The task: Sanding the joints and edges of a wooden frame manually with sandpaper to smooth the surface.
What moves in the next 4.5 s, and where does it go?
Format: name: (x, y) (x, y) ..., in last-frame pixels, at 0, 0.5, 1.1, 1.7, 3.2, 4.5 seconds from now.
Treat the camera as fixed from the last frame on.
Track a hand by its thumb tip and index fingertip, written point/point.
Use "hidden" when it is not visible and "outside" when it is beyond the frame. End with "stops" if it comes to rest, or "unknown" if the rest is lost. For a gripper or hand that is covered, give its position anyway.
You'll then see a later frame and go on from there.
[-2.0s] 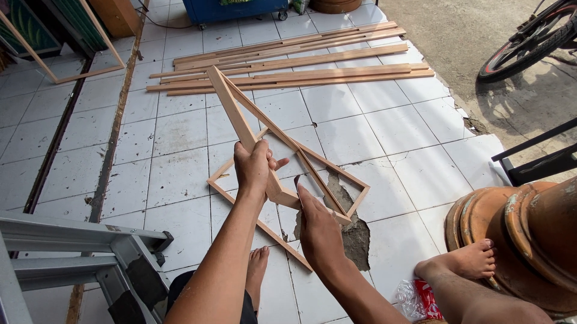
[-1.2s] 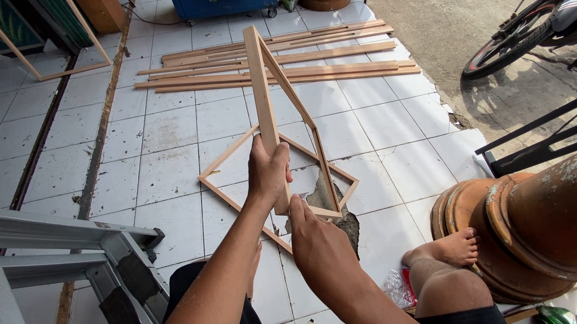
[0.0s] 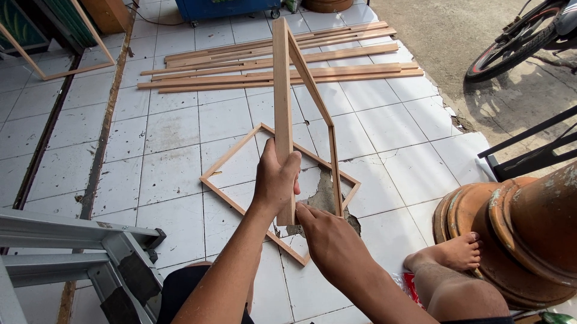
rectangular wooden frame: (305, 128) (321, 131) (335, 126) (318, 120) (269, 133) (262, 136)
folded piece of sandpaper: (302, 205) (302, 209) (301, 214) (281, 214) (290, 209) (295, 203)
left hand: (296, 155)/(290, 158) (301, 162)/(298, 164) (320, 171)/(323, 159) (303, 158)/(292, 146) (267, 155)/(260, 159) (258, 156)/(250, 157)
right hand: (321, 233)/(302, 230) (314, 228)/(296, 226) (302, 222)/(300, 233) (292, 224)/(277, 226) (301, 236)/(283, 203) (310, 237)/(291, 202)

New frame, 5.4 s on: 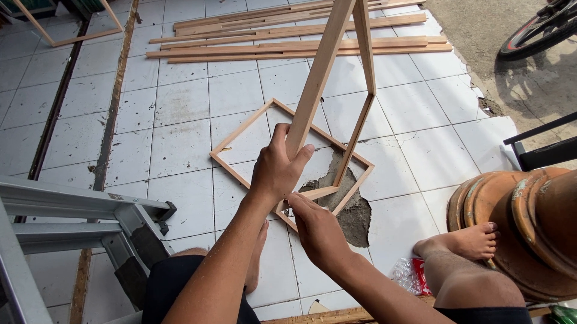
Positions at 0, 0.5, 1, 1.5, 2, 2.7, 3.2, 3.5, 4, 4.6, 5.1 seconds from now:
rectangular wooden frame: (330, 101) (303, 95) (323, 99) (320, 105) (317, 102) (295, 99) (287, 108) (285, 114) (274, 134) (277, 139) (277, 140)
folded piece of sandpaper: (290, 200) (298, 183) (299, 189) (301, 189) (315, 186) (297, 181) (300, 180) (318, 181) (314, 189) (300, 186) (298, 187)
left hand: (310, 146)/(297, 138) (296, 128)/(285, 135) (298, 139)/(283, 124) (289, 139)/(281, 129) (288, 135)/(280, 127) (275, 122)/(265, 131) (267, 129)/(261, 137) (274, 127)/(268, 136) (260, 132)/(251, 136) (253, 141)/(241, 145) (250, 142)/(245, 148)
right hand: (296, 208)/(282, 206) (312, 205)/(296, 184) (309, 200)/(295, 189) (308, 200)/(296, 188) (318, 202)/(308, 188) (294, 207)/(286, 186) (295, 203)/(288, 177) (320, 202)/(312, 183) (316, 214)/(311, 189) (288, 198)/(276, 180) (289, 205)/(278, 182)

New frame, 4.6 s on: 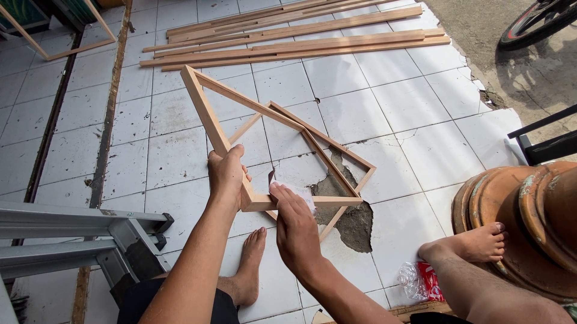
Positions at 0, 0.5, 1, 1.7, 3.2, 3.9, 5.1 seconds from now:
folded piece of sandpaper: (292, 194) (290, 196) (268, 198) (307, 190) (332, 201) (366, 227) (330, 194)
right hand: (280, 207)/(267, 189) (281, 215)/(268, 191) (261, 220)/(243, 199) (316, 210)/(305, 199) (334, 217)/(327, 200) (359, 227)/(365, 230) (332, 212)/(324, 188)

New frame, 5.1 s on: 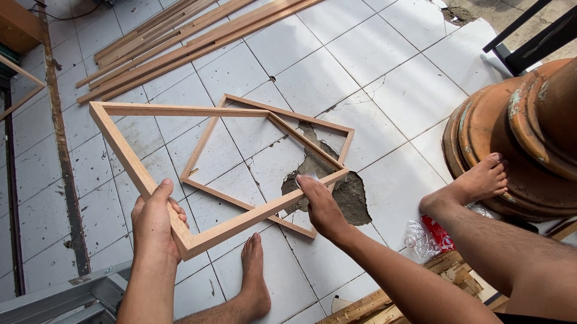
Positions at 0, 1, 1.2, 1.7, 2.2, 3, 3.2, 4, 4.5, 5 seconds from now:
rectangular wooden frame: (224, 164) (220, 157) (222, 162) (217, 161) (215, 163) (216, 156) (217, 157) (212, 160) stops
folded piece of sandpaper: (306, 181) (287, 195) (331, 175) (330, 177) (332, 178) (336, 179) (342, 177) (339, 180) (336, 177) (312, 191)
left hand: (168, 181)/(165, 189) (165, 180)/(163, 191) (167, 184)/(165, 193) (160, 182)/(159, 190) (160, 187)/(159, 196) (159, 177)/(157, 186) (159, 180)/(157, 188) stops
right hand: (314, 199)/(297, 177) (296, 208)/(280, 194) (339, 189)/(324, 175) (337, 190)/(322, 176) (339, 199)/(326, 178) (343, 193)/(333, 175) (349, 190)/(338, 174) (350, 194)/(335, 178) (345, 186)/(334, 174) (318, 191)/(304, 189)

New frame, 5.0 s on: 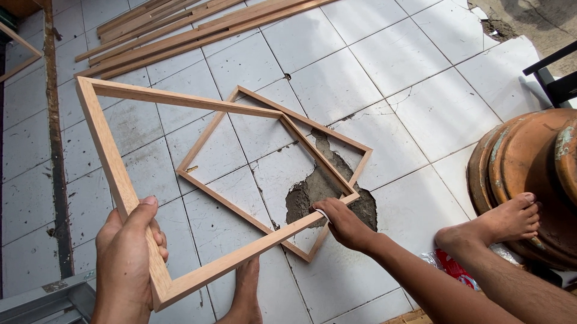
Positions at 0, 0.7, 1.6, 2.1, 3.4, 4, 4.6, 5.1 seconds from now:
folded piece of sandpaper: (322, 212) (326, 203) (352, 191) (342, 197) (203, 259) (255, 233) (247, 240) (225, 257)
left hand: (151, 199)/(149, 206) (150, 198)/(151, 209) (154, 193)/(153, 206) (153, 197)/(155, 207) (172, 192)/(174, 194) (169, 201)/(174, 201) (171, 203)/(174, 204) (173, 207)/(176, 205)
right hand: (329, 213)/(313, 209) (341, 214)/(322, 200) (358, 204)/(352, 187) (354, 212)/(335, 195) (233, 292)/(195, 274) (261, 261)/(246, 234) (252, 267)/(241, 244) (233, 285)/(226, 274)

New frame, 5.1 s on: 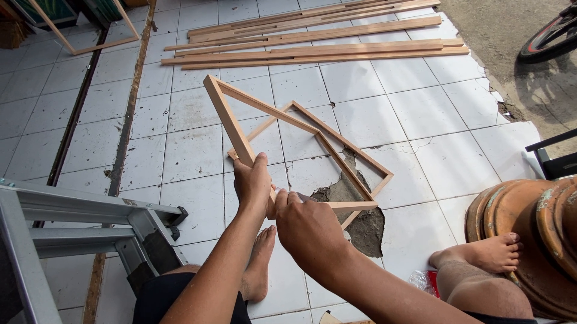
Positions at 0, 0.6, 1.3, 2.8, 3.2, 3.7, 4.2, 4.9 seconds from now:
rectangular wooden frame: (288, 151) (288, 150) (289, 151) (289, 148) (295, 144) (301, 140) (294, 144) (293, 141)
folded piece of sandpaper: (290, 195) (300, 194) (316, 196) (363, 196) (351, 196) (358, 201) (358, 203) (371, 202)
left hand: (259, 156)/(255, 159) (261, 153)/(254, 160) (263, 156)/(251, 158) (255, 148)/(245, 154) (258, 140)/(249, 145) (264, 135)/(256, 142) (253, 139)/(244, 147) (255, 135)/(248, 142)
right hand: (291, 216)/(287, 207) (297, 212)/(291, 206) (315, 212)/(312, 199) (366, 212)/(363, 196) (355, 217)/(349, 193) (361, 222)/(355, 200) (360, 223)/(358, 207) (376, 214)/(369, 199)

